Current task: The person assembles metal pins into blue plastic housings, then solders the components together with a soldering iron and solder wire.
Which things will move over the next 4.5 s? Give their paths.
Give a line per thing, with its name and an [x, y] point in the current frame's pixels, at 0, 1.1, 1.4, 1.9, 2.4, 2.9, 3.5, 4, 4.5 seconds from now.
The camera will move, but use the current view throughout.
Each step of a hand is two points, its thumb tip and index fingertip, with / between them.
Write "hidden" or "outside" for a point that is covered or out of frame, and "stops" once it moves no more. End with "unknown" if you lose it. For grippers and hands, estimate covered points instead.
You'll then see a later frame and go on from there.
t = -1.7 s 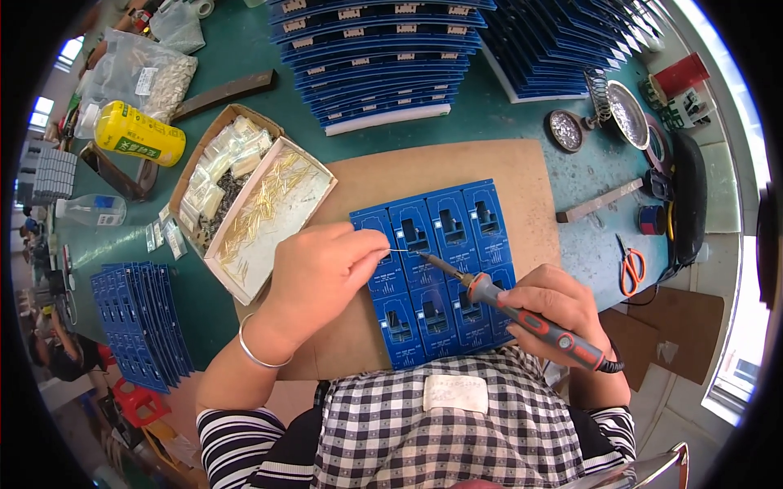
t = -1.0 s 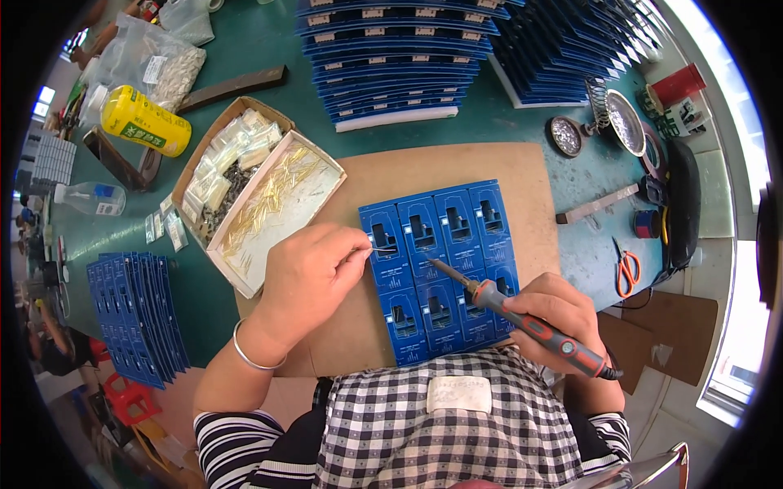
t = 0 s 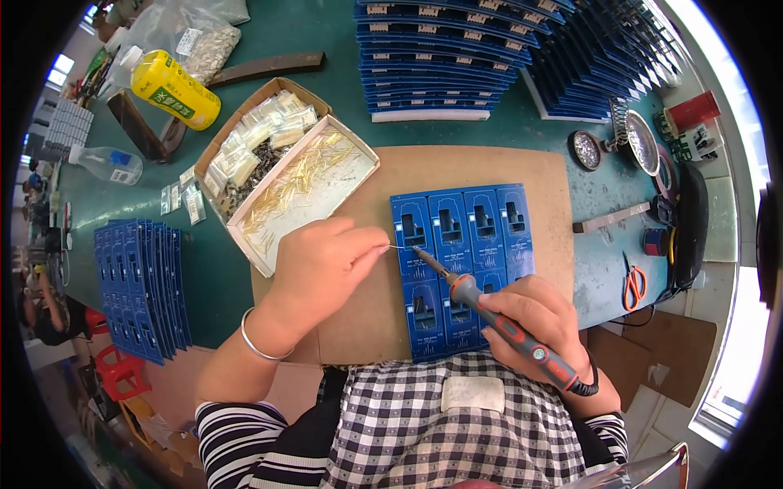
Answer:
gray and orange soldering iron: [482, 307] [525, 357] [549, 341] [605, 294] [598, 293] [547, 275] [467, 264] [466, 254] [451, 256]
thin solder wire: [398, 247] [405, 322] hidden hidden hidden hidden [413, 269] [309, 240] [216, 212]
left hand: [376, 251]/[375, 246] [389, 326]/[384, 326] [300, 253]/[299, 240] [293, 187]/[295, 166] [296, 173]/[297, 171] [325, 232]/[322, 227] [414, 312]/[411, 306] [336, 271]/[336, 255] [238, 237]/[233, 217]
right hand: [488, 333]/[483, 299] [537, 369]/[540, 347] [551, 368]/[558, 341] [597, 347]/[610, 293] [583, 341]/[595, 304] [498, 320]/[520, 314] [433, 312]/[435, 302] [448, 300]/[440, 291] [444, 301]/[431, 285]

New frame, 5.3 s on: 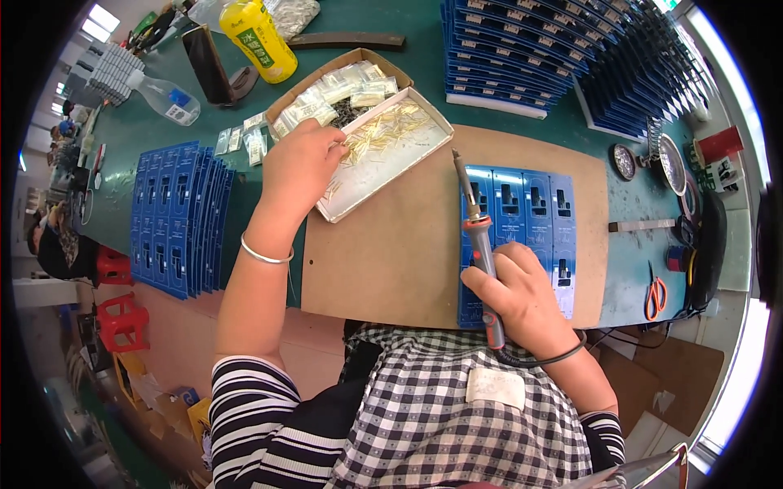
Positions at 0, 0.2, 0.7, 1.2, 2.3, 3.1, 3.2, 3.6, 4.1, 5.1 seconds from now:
gray and orange soldering iron: [481, 248] [480, 247] [537, 253] [565, 263] [608, 277] [603, 276] [601, 275] [601, 275] [602, 274] [544, 322]
thin solder wire: hidden hidden hidden hidden [458, 239] [460, 253] [459, 258] [454, 265] [452, 273] [448, 276]
left hand: [340, 148]/[339, 141] [345, 145]/[345, 144] [330, 131]/[328, 131] [336, 138]/[338, 131] [457, 268]/[458, 263] [445, 276]/[465, 267] [445, 279]/[468, 269] [446, 295]/[470, 267] [444, 299]/[470, 281] [433, 282]/[434, 279]
right hand: [485, 289]/[471, 275] [487, 288]/[473, 273] [509, 295]/[517, 274] [534, 286]/[543, 287] [582, 286]/[596, 287] [578, 287]/[590, 287] [577, 287]/[589, 287] [577, 286]/[589, 285] [578, 287]/[590, 285] [550, 335]/[546, 309]

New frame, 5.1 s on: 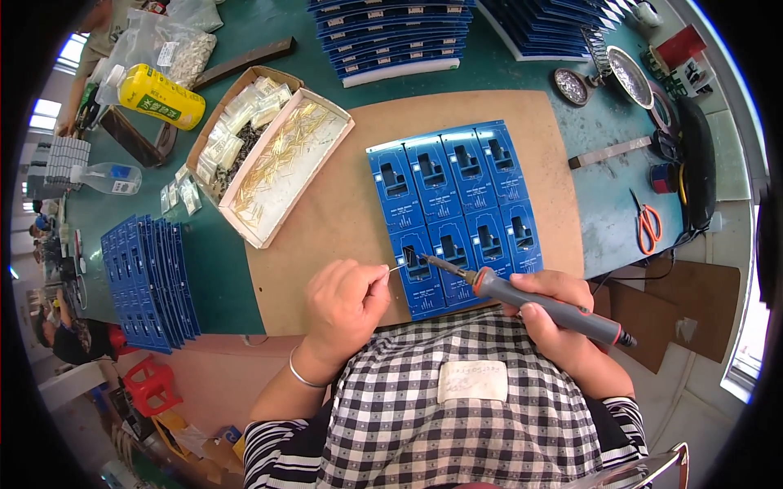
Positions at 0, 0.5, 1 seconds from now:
left hand: [383, 277]/[379, 275] [393, 274]/[392, 270] [385, 265]/[385, 260]

